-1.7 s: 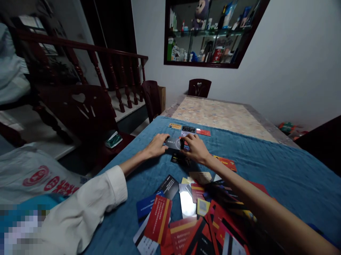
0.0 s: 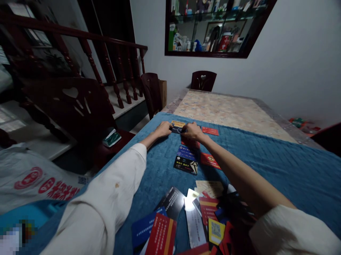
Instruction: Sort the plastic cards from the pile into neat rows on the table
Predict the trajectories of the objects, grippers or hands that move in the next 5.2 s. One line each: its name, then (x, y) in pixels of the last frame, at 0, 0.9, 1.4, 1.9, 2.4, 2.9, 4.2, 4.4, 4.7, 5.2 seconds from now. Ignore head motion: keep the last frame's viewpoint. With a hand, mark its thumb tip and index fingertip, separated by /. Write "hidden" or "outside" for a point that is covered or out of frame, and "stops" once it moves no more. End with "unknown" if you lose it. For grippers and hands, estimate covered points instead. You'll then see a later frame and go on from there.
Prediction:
pale lavender card with black stripe: outside outside outside outside outside outside (238, 233) (239, 231) (237, 218) (236, 215)
left hand: (170, 132)/(174, 129) (169, 132)/(173, 129) (170, 132)/(173, 131) (186, 144)/(188, 146) (220, 196)/(219, 197) outside/(248, 244) (223, 241)/(223, 240) (223, 236)/(223, 242) (221, 214)/(219, 226) (223, 210)/(221, 221)
right hand: (182, 134)/(182, 132) (184, 133)/(183, 130) (193, 137)/(192, 137) (209, 149)/(205, 151) (238, 196)/(233, 196) (255, 236)/(247, 226) (252, 254)/(234, 229) (252, 239)/(236, 228) (253, 224)/(243, 222) (248, 221)/(248, 227)

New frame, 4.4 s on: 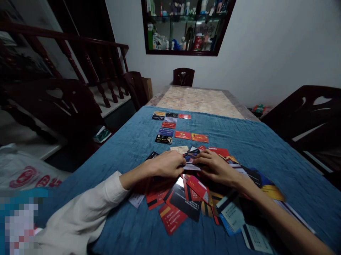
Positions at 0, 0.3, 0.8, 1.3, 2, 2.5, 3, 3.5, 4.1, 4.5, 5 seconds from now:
pale lavender card with black stripe: (191, 166) (191, 160) (190, 158) (192, 152) (185, 150) (182, 154) (183, 152) (181, 145) (174, 133) (172, 122) (171, 118)
left hand: (181, 169)/(182, 173) (181, 158)/(180, 165) (182, 156)/(181, 163) (182, 156)/(188, 158) (180, 154)/(186, 150) (174, 154)/(181, 149) (174, 152)/(180, 146) (172, 149)/(177, 139) (167, 138)/(172, 129) (165, 128)/(168, 122) (165, 121)/(167, 116)
right hand: (199, 169)/(191, 166) (200, 162)/(195, 163) (198, 161)/(198, 164) (200, 149)/(198, 149) (190, 150)/(185, 147) (188, 160)/(183, 150) (190, 159)/(184, 146) (187, 151)/(185, 140) (180, 138)/(178, 129) (179, 129)/(176, 121) (177, 122)/(175, 117)

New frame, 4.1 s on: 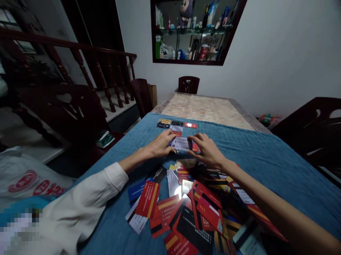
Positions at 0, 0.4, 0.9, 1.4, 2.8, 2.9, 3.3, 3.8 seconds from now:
pale lavender card with black stripe: (181, 145) (178, 131) (177, 125) (177, 125) (177, 126) (177, 127) (177, 127) (180, 129)
left hand: (173, 149)/(179, 140) (171, 138)/(174, 131) (170, 129)/(173, 125) (170, 129)/(173, 126) (170, 129)/(173, 129) (170, 129)/(173, 129) (171, 129)/(174, 129) (178, 132)/(180, 132)
right hand: (188, 150)/(186, 139) (186, 139)/(183, 131) (183, 131)/(181, 126) (183, 131)/(181, 127) (183, 131)/(181, 130) (183, 131)/(180, 130) (182, 130)/(180, 128) (190, 133)/(186, 131)

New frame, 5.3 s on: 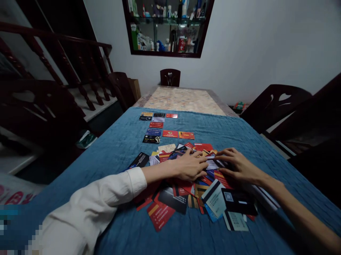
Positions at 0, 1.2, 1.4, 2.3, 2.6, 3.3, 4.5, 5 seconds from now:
pale lavender card with black stripe: (213, 164) (187, 154) (187, 154) (187, 151) (185, 147) (178, 150) stops
left hand: (207, 175)/(206, 170) (178, 157)/(178, 162) (176, 154)/(178, 159) (174, 154)/(179, 157) (174, 149)/(180, 149) (175, 152)/(178, 150) (167, 150)/(172, 148) (168, 155)/(172, 147)
right hand: (218, 168)/(210, 160) (194, 158)/(188, 158) (193, 156)/(189, 158) (194, 148)/(193, 149) (191, 144)/(189, 144) (179, 151)/(178, 150) (184, 157)/(179, 146) (186, 156)/(179, 144)

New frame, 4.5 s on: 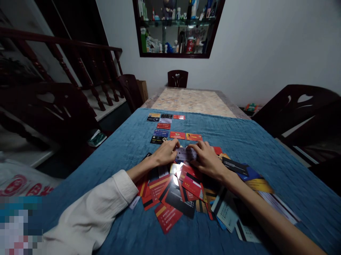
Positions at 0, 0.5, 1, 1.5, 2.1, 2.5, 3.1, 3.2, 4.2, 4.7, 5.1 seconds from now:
pale lavender card with black stripe: (185, 154) (184, 152) (182, 149) (174, 136) (166, 122) stops
left hand: (175, 151)/(180, 149) (176, 156)/(180, 148) (175, 155)/(179, 147) (168, 143)/(171, 135) (160, 128)/(163, 124) (160, 124)/(162, 120) (159, 123)/(163, 121) stops
right hand: (192, 159)/(187, 148) (194, 158)/(187, 146) (190, 157)/(188, 145) (182, 143)/(179, 134) (174, 128)/(171, 125) (172, 123)/(170, 122) (172, 124)/(170, 122) (172, 124)/(170, 122) (173, 124)/(170, 124) (173, 124)/(170, 123) (178, 123)/(175, 123)

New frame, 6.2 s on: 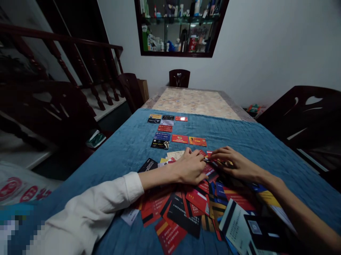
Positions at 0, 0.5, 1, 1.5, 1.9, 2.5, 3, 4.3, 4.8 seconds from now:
dark red patterned card: (210, 172) (212, 171) (210, 170) (200, 162) (201, 158) (197, 158) (196, 157) (195, 154) (177, 145)
left hand: (207, 177)/(201, 170) (212, 187)/(205, 176) (206, 180)/(202, 174) (193, 164)/(194, 170) (190, 159)/(194, 162) (185, 158)/(193, 152) (185, 157)/(193, 153) (183, 158)/(191, 147) (166, 149)/(172, 140)
right hand: (219, 165)/(207, 162) (224, 173)/(207, 167) (216, 173)/(204, 166) (210, 163)/(202, 164) (212, 161)/(201, 156) (207, 163)/(200, 153) (207, 163)/(199, 153) (203, 161)/(198, 147) (184, 151)/(180, 139)

